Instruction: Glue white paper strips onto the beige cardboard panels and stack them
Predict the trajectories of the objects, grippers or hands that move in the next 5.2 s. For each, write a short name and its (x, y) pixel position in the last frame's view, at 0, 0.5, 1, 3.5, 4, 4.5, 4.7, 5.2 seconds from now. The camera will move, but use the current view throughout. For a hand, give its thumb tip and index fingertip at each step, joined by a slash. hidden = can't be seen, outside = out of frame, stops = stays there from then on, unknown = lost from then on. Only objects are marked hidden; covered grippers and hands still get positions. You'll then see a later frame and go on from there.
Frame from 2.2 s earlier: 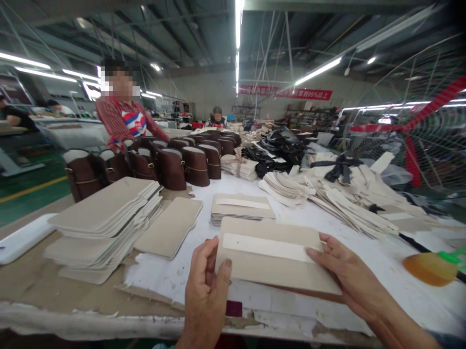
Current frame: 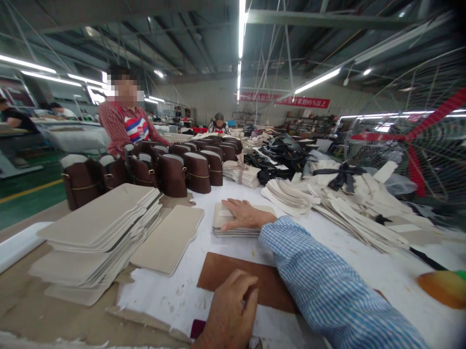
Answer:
beige cardboard panel: (170, 238) (170, 238) (170, 238) (260, 280) (286, 294) (320, 313) (312, 290) (298, 314)
right hand: (222, 230)/(223, 202) (222, 230)/(219, 202) (212, 228)/(209, 209) unknown

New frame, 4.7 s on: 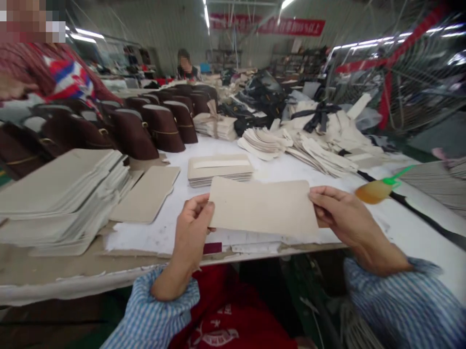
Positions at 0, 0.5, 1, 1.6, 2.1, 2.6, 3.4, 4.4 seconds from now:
beige cardboard panel: (262, 207) (256, 228) (254, 229) (250, 220) (248, 217) stops
glue bottle with green nozzle: (374, 191) (374, 191) (374, 191) (374, 191) (374, 191) (359, 196) (332, 204) (326, 214)
left hand: (215, 202)/(211, 197) (217, 228)/(215, 221) (215, 230)/(213, 223) (214, 222)/(211, 216) (213, 220)/(211, 215) (255, 240)/(258, 230) stops
right hand: (306, 194)/(308, 197) (294, 216)/(292, 215) (292, 219)/(289, 221) (290, 211)/(285, 212) (291, 209)/(287, 210) unknown

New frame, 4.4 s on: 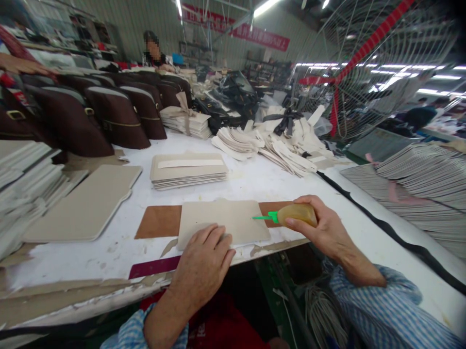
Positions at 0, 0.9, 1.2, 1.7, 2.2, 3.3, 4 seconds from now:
glue bottle with green nozzle: (295, 215) (284, 205) (290, 205) (284, 206) (287, 203) (235, 208) (225, 205)
right hand: (286, 218)/(294, 208) (276, 209)/(280, 199) (282, 209)/(286, 200) (276, 210)/(280, 200) (279, 207)/(283, 198) (231, 212)/(238, 199) (223, 211)/(227, 198)

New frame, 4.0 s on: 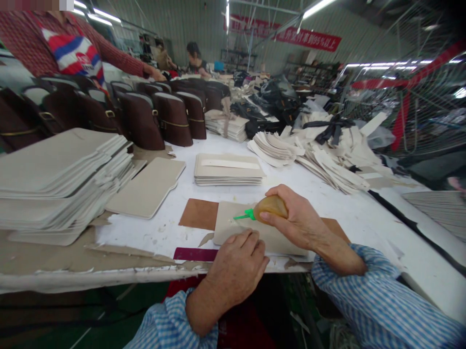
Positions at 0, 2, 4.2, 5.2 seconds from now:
glue bottle with green nozzle: (270, 208) (391, 217) hidden (394, 223)
left hand: (268, 260)/(264, 248) (263, 255)/(264, 244) (257, 252)/(253, 226) (233, 227)/(222, 227)
right hand: (262, 213)/(267, 202) (375, 199)/(369, 200) unknown

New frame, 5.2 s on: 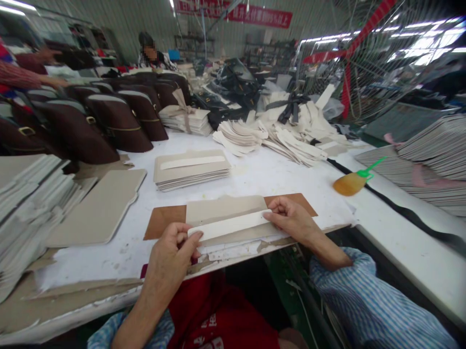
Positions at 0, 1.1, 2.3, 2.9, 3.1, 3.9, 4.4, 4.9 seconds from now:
left hand: (199, 230)/(192, 231) (190, 224)/(192, 219) (191, 229)/(199, 224) (191, 225)/(194, 220) (190, 225)/(194, 220) (192, 225)/(196, 219) (214, 238)/(210, 220) (212, 238)/(202, 226)
right hand: (263, 215)/(270, 213) (260, 211)/(265, 212) (261, 215)/(267, 213) (261, 214)/(267, 213) (262, 215)/(267, 213) (262, 215)/(266, 213) (269, 224)/(253, 217) (273, 224)/(261, 218)

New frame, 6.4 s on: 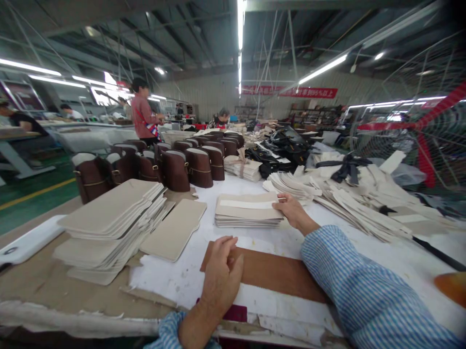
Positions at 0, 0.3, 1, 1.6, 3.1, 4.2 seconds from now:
beige cardboard panel: (175, 228) (175, 228) (175, 228) (176, 230) (174, 233) (300, 281)
left hand: (235, 258)/(238, 240) (237, 261)/(242, 244) (240, 264)/(244, 247) (224, 260)/(227, 244) (220, 260)/(223, 247) (255, 263)/(251, 258)
right hand: (273, 205)/(278, 198) (273, 204)/(275, 198) (231, 210)/(229, 201) (192, 238)/(180, 235) (188, 204)/(182, 210) (338, 248)/(319, 251)

